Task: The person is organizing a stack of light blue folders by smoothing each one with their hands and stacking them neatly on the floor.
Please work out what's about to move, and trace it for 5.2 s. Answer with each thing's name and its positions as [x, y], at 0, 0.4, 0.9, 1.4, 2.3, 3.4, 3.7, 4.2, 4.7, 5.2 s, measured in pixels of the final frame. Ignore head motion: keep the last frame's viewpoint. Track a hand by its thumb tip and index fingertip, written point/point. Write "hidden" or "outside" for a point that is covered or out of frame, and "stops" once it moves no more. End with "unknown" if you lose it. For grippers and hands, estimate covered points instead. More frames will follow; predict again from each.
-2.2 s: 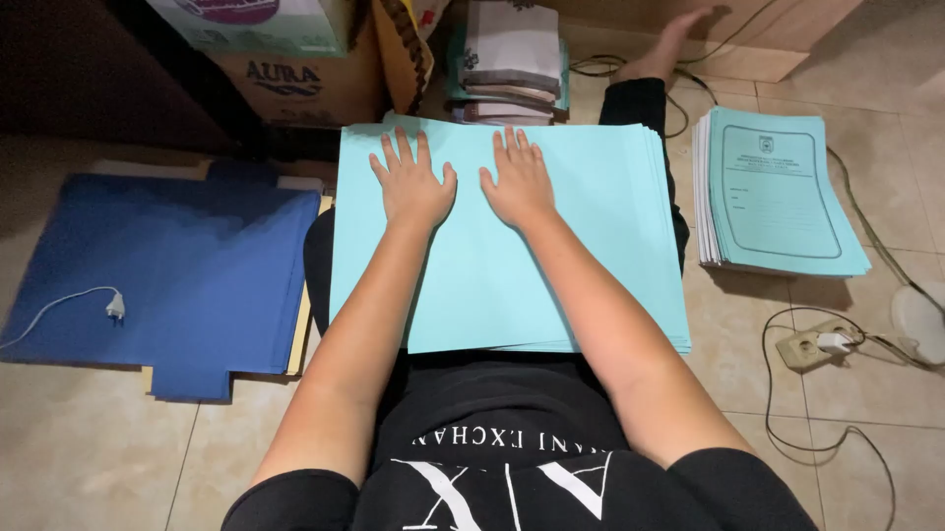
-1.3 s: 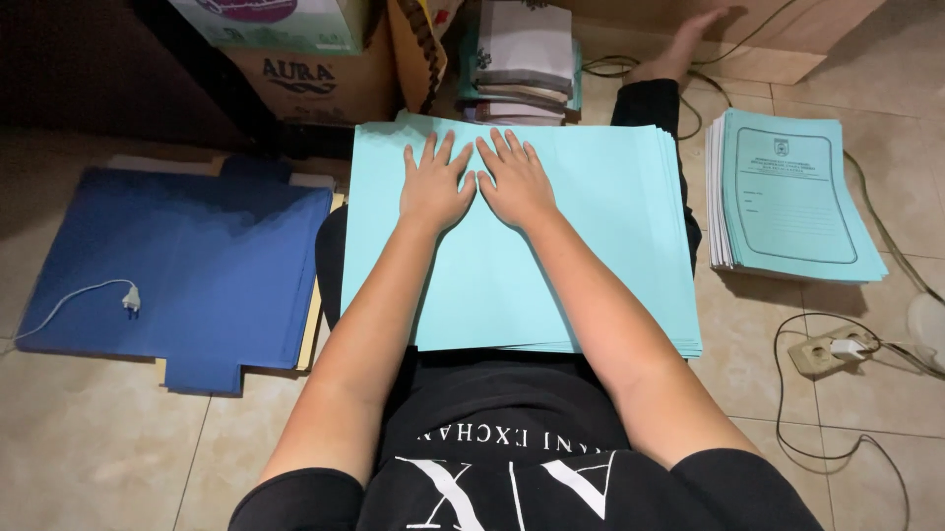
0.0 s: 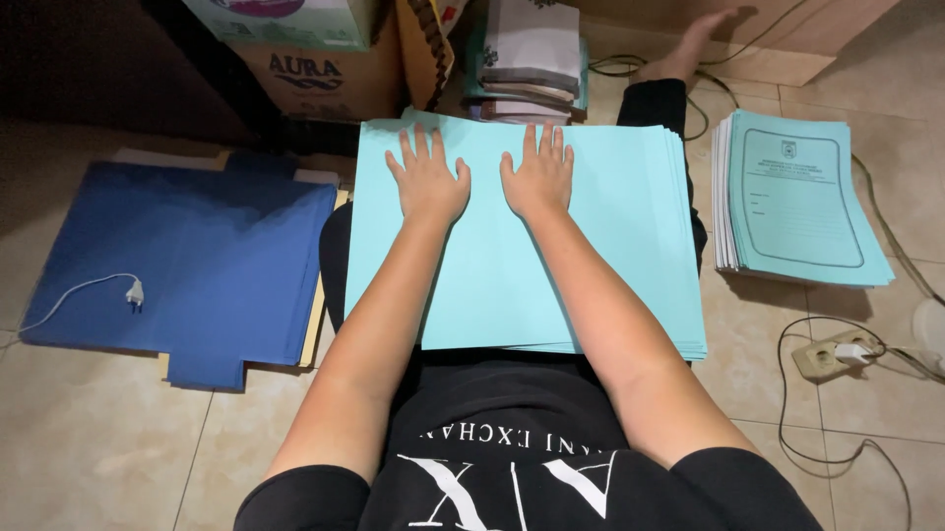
left hand: [459, 162]/[434, 136] [467, 162]/[442, 133] [461, 161]/[440, 134] [465, 160]/[438, 132] [469, 278]/[451, 236] [483, 183]/[462, 149] [483, 162]/[459, 133] [472, 181]/[449, 149] [477, 161]/[449, 133] [481, 159]/[456, 132]
right hand: [506, 153]/[531, 130] [502, 156]/[525, 129] [505, 155]/[529, 131] [500, 158]/[524, 129] [538, 264]/[563, 227] [531, 208]/[553, 171] [528, 184]/[554, 151] [527, 215]/[552, 178] [516, 162]/[544, 132] [541, 160]/[555, 132]

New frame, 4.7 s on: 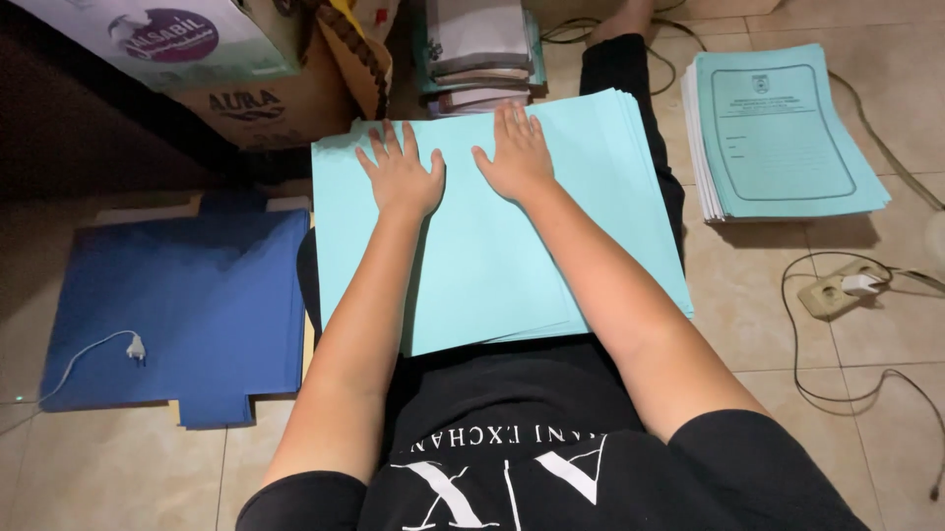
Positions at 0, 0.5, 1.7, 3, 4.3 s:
left hand: [437, 153]/[406, 129] [439, 150]/[411, 127] [442, 167]/[406, 140] [402, 165]/[387, 137] [475, 306]/[465, 259]
right hand: [474, 148]/[500, 112] [500, 141]/[512, 109] [488, 165]/[504, 125] [422, 184]/[415, 142] [465, 189]/[480, 149]

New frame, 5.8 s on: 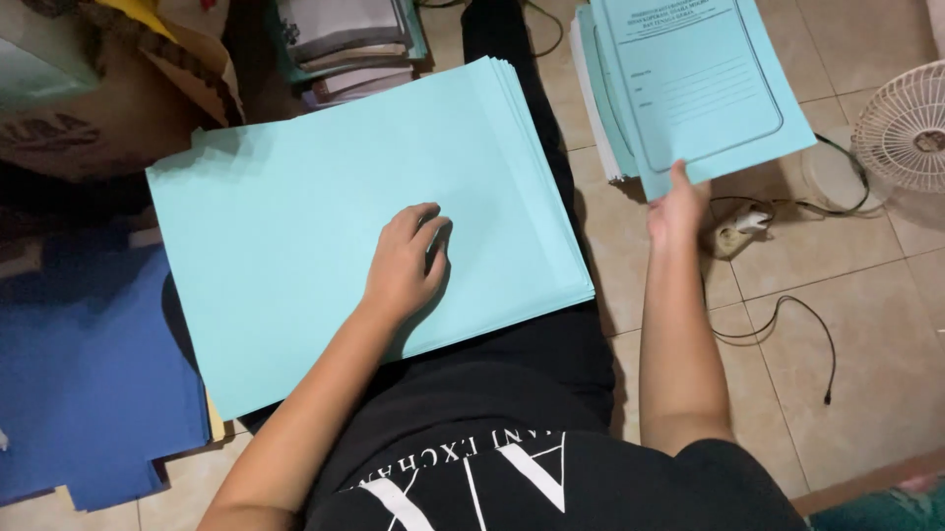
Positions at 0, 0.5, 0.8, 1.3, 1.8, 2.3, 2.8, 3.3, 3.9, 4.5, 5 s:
light blue paper folder: [703, 77] [666, 78] [670, 86] [658, 100] stops
light blue paper folder: [369, 229] [370, 228] [374, 235] [372, 239] [365, 241] [378, 244] [354, 256] stops
left hand: [439, 247]/[446, 220] [442, 249]/[447, 224] [445, 251]/[450, 229] [448, 257]/[454, 236] [445, 257]/[452, 238] [330, 279]/[337, 258] [403, 250]/[398, 223] [497, 214]/[485, 162] [488, 203]/[469, 154] [481, 196]/[468, 152] [475, 190]/[461, 151]
right hand: [680, 145]/[701, 153] [672, 126]/[698, 140] [682, 148]/[693, 159] [535, 243]/[569, 218] [534, 246]/[567, 223] [561, 245]/[576, 228] [530, 263]/[540, 263] [526, 263]/[497, 231] [497, 178]/[493, 141] [502, 217]/[496, 177] [478, 152]/[473, 117]

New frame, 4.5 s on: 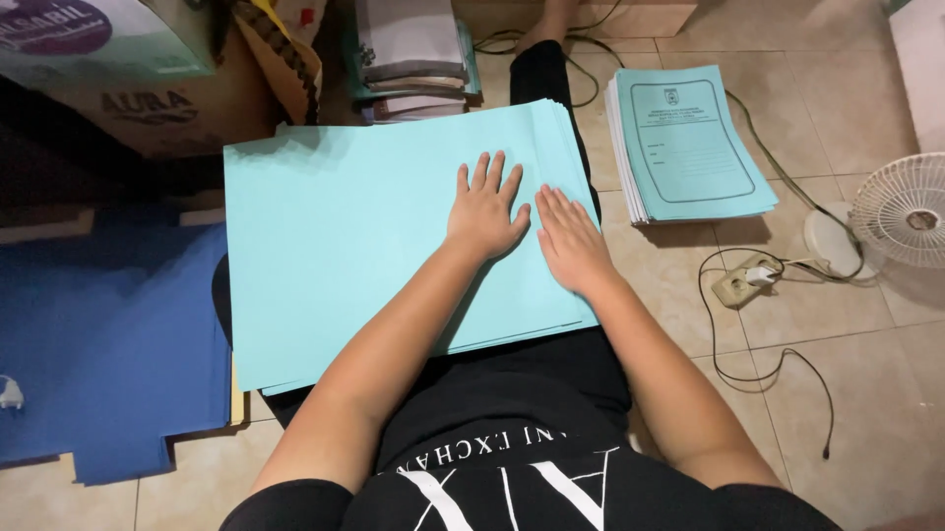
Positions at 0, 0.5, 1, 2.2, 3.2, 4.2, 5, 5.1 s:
left hand: [527, 207]/[516, 169] [521, 201]/[510, 167] [530, 208]/[508, 167] [524, 208]/[506, 168] [520, 206]/[507, 168] [527, 173]/[520, 139] [526, 211]/[513, 171] [526, 209]/[513, 170]
right hand: [541, 230]/[538, 194] [525, 170]/[522, 139] [537, 206]/[535, 172] [521, 150]/[525, 121] [521, 154]/[516, 122] [545, 284]/[546, 244] [532, 181]/[528, 148] [540, 215]/[539, 181]

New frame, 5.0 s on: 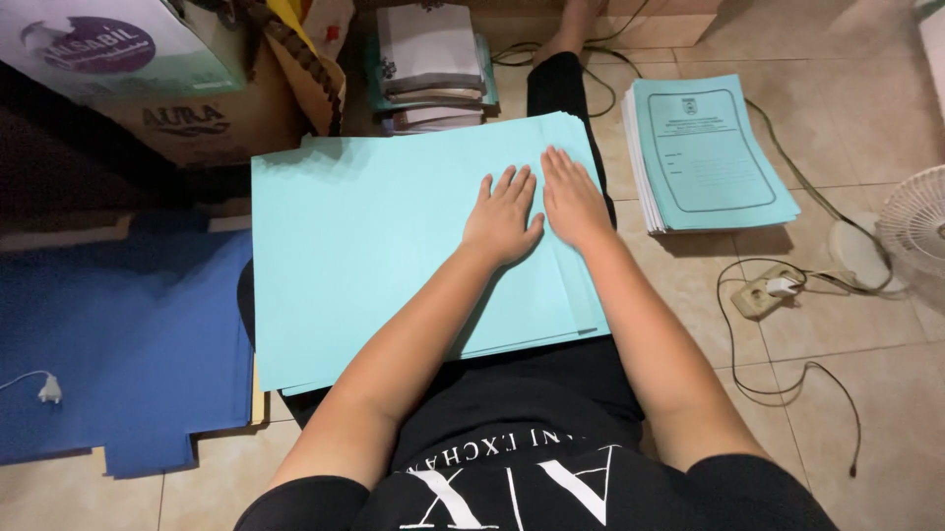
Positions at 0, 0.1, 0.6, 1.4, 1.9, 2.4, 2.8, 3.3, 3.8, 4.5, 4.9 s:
light blue paper folder: [419, 251] [418, 247] [416, 251] [423, 242] [419, 233] [424, 248] [418, 244] [420, 247] [416, 240] [424, 228] [419, 243]
left hand: [542, 216]/[530, 177] [542, 214]/[530, 176] [542, 218]/[532, 179] [555, 183]/[547, 143] [545, 207]/[535, 166] [546, 217]/[532, 177] [541, 217]/[530, 178] [540, 217]/[529, 179] [556, 223]/[556, 184] [547, 201]/[535, 161] [546, 210]/[533, 170]
right hand: [548, 187]/[545, 155] [556, 221]/[555, 187] [543, 189]/[546, 158] [567, 295]/[568, 256] [555, 240]/[554, 202] [541, 158]/[535, 129] [564, 272]/[560, 237] [536, 152]/[532, 125] [564, 273]/[564, 236] [554, 211]/[556, 178] [534, 143]/[530, 116]

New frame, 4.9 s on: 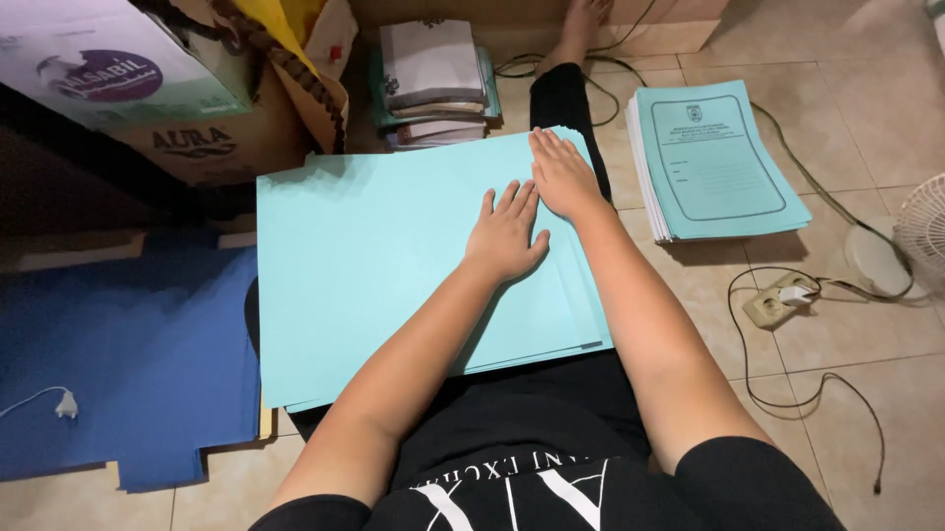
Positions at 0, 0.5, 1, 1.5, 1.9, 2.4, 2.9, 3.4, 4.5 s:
light blue paper folder: [422, 265] [422, 271] [436, 264] [477, 247] [468, 251] [454, 259] stops
left hand: [548, 231]/[534, 190] [545, 244]/[540, 206] [527, 251]/[537, 237] [462, 220]/[474, 217] [405, 270]/[375, 251] [493, 213]/[478, 183] [485, 215]/[468, 184] stops
right hand: [535, 163]/[531, 135] [577, 332]/[575, 294] [587, 290]/[586, 266] [554, 312]/[512, 277] [536, 283]/[537, 249] [522, 300]/[526, 257] [491, 207]/[494, 173] [510, 250]/[513, 213] [489, 192]/[490, 158]

